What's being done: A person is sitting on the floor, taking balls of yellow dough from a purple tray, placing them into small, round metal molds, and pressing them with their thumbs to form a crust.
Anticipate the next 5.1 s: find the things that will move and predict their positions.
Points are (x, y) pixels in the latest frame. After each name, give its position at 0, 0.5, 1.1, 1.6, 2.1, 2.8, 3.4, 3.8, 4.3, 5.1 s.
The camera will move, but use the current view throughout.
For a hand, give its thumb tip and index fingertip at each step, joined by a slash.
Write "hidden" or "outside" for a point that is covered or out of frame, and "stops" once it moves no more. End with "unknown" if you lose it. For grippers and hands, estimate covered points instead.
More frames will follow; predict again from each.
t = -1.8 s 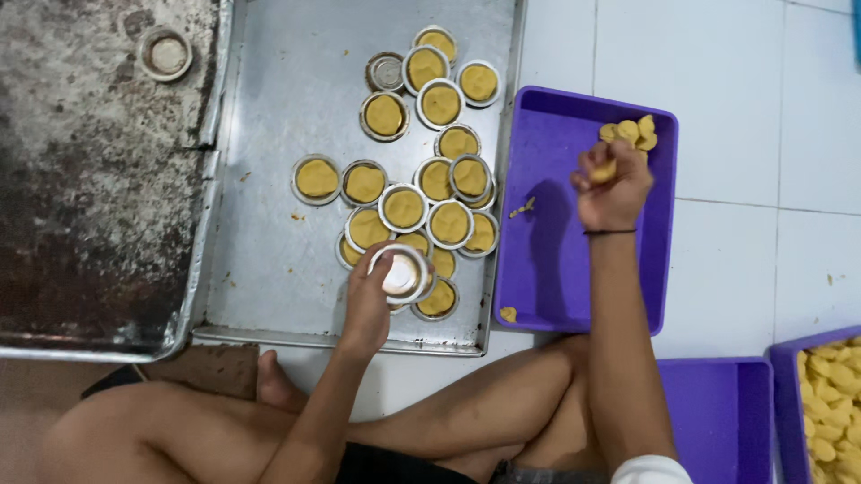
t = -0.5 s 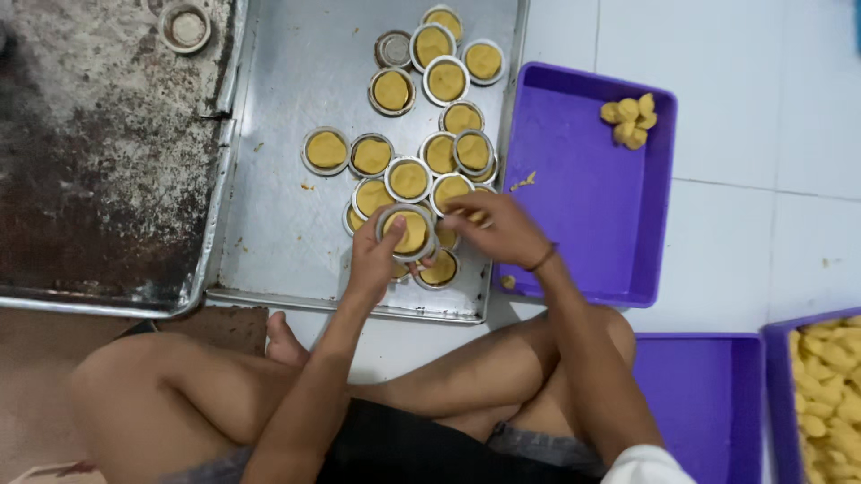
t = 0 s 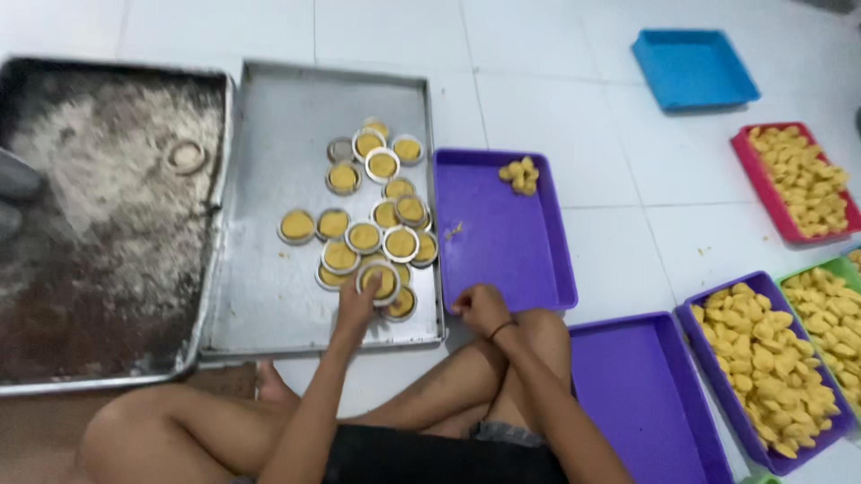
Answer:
round metal mold: (378, 282) (385, 332) (397, 320) (397, 321) (396, 328) (402, 298) stops
yellow dough ball: (379, 282) (386, 332) (397, 320) (397, 321) (396, 328) (402, 298) stops
round metal mold: hidden hidden hidden hidden hidden (351, 322) (352, 320) (363, 323) (389, 321) (389, 324)
yellow dough ball: hidden hidden hidden hidden hidden hidden hidden hidden (420, 296) (469, 304)
left hand: (387, 274)/(380, 265) (379, 323)/(388, 314) (397, 322)/(396, 302) (402, 325)/(396, 304) (408, 328)/(401, 312) (340, 309)/(343, 307) (346, 308)/(347, 308) (354, 310)/(353, 309) (384, 313)/(387, 302) (393, 320)/(392, 300)
right hand: (452, 308)/(455, 305) (453, 316)/(451, 292) (396, 324)/(396, 318) (403, 319)/(400, 317) (408, 313)/(409, 315) (507, 214)/(511, 207) (494, 181)/(506, 174) (492, 215)/(504, 224) (405, 300)/(411, 298) (464, 308)/(461, 305)

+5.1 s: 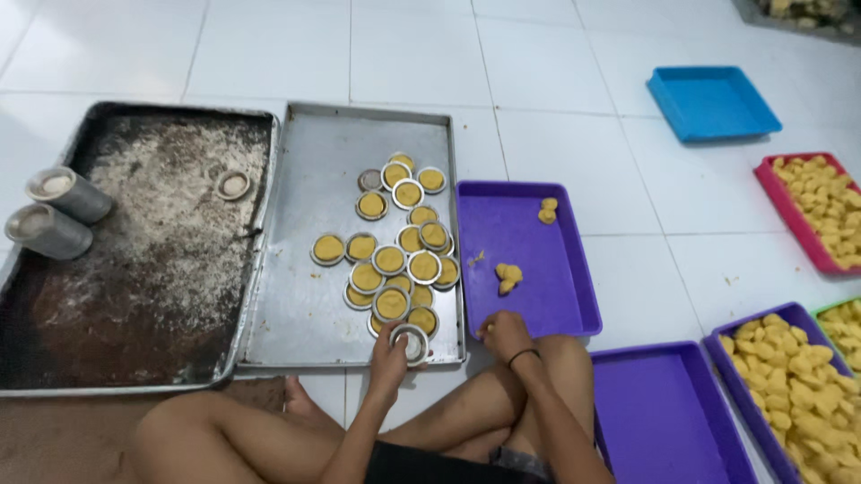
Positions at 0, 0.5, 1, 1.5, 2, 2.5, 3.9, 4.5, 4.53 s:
yellow dough ball: (487, 328) (477, 324) (410, 321) (407, 335) (402, 331) (410, 333) (410, 336) stops
left hand: (413, 340)/(413, 322) (414, 336)/(417, 321) (394, 323)/(397, 320) (410, 328)/(410, 322) (396, 317)/(402, 313) (420, 326)/(413, 320) (413, 324)/(408, 322) (390, 320)/(399, 311) (389, 320)/(399, 310)
right hand: (482, 332)/(480, 330) (462, 325)/(453, 322) (404, 322)/(405, 300) (404, 322)/(404, 324) (403, 317)/(401, 297) (482, 333)/(480, 330) (412, 316)/(416, 308) (411, 327)/(419, 319) (410, 326)/(420, 319)

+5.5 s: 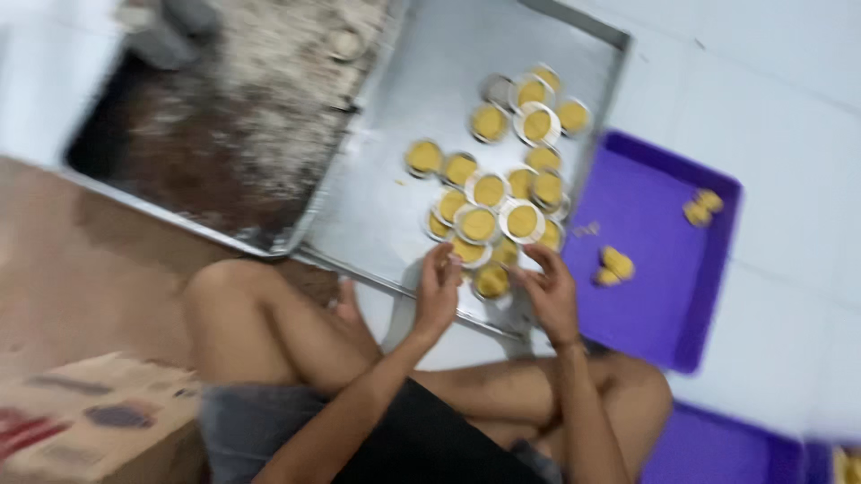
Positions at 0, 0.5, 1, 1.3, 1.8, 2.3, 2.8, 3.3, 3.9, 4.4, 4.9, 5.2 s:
stack of metal molds: (159, 40) (159, 40) (168, 55) (184, 60) (325, 143) (471, 348) (449, 353) stops
round metal mold: hidden hidden hidden hidden hidden hidden hidden hidden (476, 276) (485, 281) (483, 278) (528, 222)
yellow dough ball: hidden hidden hidden hidden hidden (604, 258) (569, 258) (528, 258) (476, 277) (486, 279) (484, 276) (529, 221)
left hand: (456, 259)/(446, 245) (218, 26)/(178, 16) (146, 20)/(144, 50) (182, 48)/(179, 71) (306, 125)/(321, 126) (484, 349)/(464, 328) (466, 391)/(457, 324) (465, 358)/(445, 356) (485, 274)/(484, 256) (493, 276)/(493, 251) (498, 286)/(496, 263) (468, 386)/(465, 312)
right hand: (517, 271)/(531, 248) (502, 285)/(503, 267) (503, 295)/(504, 281) (493, 281)/(493, 269) (605, 252)/(637, 240) (609, 261)/(618, 253) (644, 252)/(637, 281) (536, 273)/(549, 249) (501, 269)/(492, 254) (498, 273)/(499, 283) (503, 268)/(500, 281) (569, 269)/(575, 241)

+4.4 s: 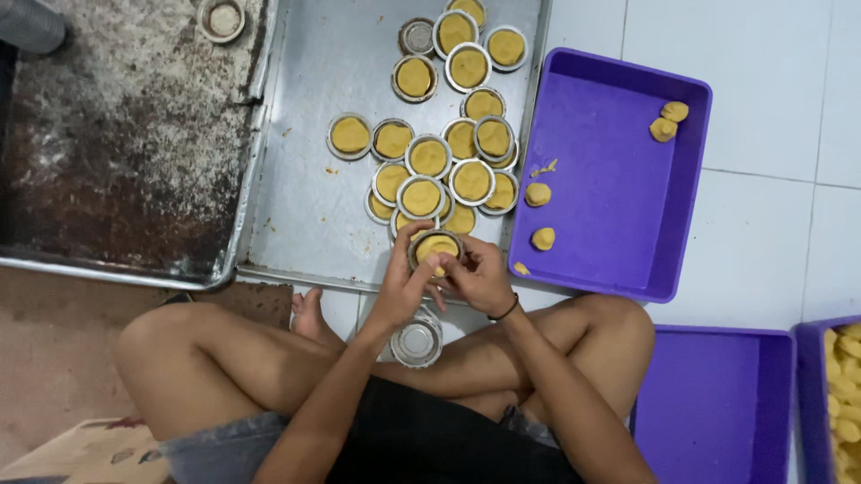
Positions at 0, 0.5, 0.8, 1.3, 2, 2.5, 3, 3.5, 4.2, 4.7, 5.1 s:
round metal mold: (436, 253) (435, 249) (470, 177) stops
yellow dough ball: (436, 251) (436, 248) (470, 176) stops
round metal mold: hidden hidden hidden hidden (429, 254) (437, 273) (432, 261) (437, 264) (435, 263) (415, 280) (428, 277)
yellow dough ball: (538, 194) (538, 194) (522, 202) (492, 219) (438, 249) (437, 266) (430, 255) (435, 257) (434, 258) (417, 275) (429, 275)
left hand: (432, 254)/(429, 224) (443, 261)/(437, 235) (433, 372)/(415, 296) (421, 371)/(414, 314) (404, 228)/(419, 224) (437, 251)/(446, 251) (425, 237)/(436, 232) (445, 262)/(447, 240) (440, 257)/(435, 237) (396, 236)/(426, 238) (416, 240)/(427, 229)
right hand: (438, 248)/(442, 258) (444, 240)/(445, 254) (526, 216)/(524, 184) (558, 200)/(553, 230) (432, 249)/(435, 229) (432, 262)/(425, 232) (430, 256)/(427, 227) (440, 241)/(437, 233) (445, 238)/(441, 225) (432, 247)/(431, 247) (433, 244)/(437, 243)

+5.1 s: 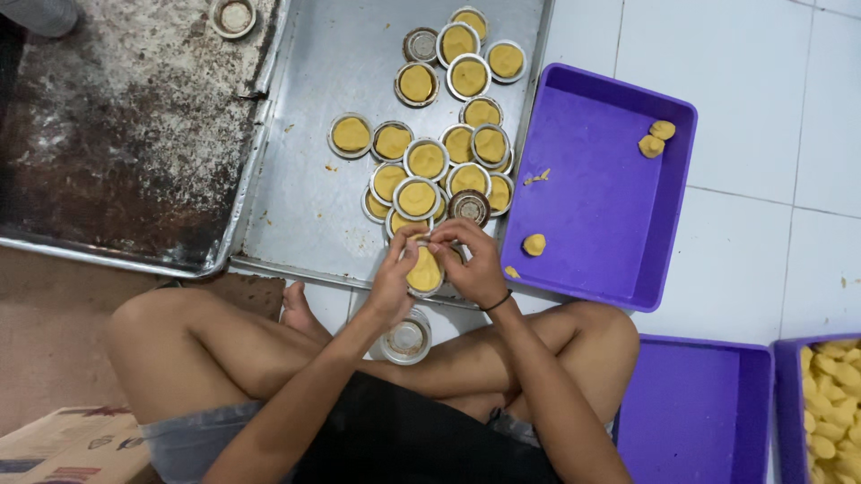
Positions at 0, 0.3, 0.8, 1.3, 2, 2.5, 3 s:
round metal mold: (424, 269) (421, 268) (417, 272) (413, 270) (445, 107) stops
yellow dough ball: (424, 269) (421, 268) (417, 272) (413, 273) (445, 107) stops
yellow dough ball: (534, 245) (534, 245) (534, 245) (534, 245) (480, 250) (433, 255) (436, 253)
round metal mold: hidden hidden (408, 251) (418, 253) (431, 255) stops
left hand: (412, 238)/(424, 229) (402, 241)/(423, 235) (381, 221)/(415, 234) (420, 231)/(436, 245) (419, 233)/(429, 231) (421, 237)/(426, 235) (437, 251)/(433, 231)
right hand: (429, 242)/(433, 241) (428, 249)/(432, 247) (425, 269)/(439, 261) (427, 253)/(427, 254) (511, 227)/(524, 213) (438, 259)/(443, 243) (436, 255)/(432, 236)

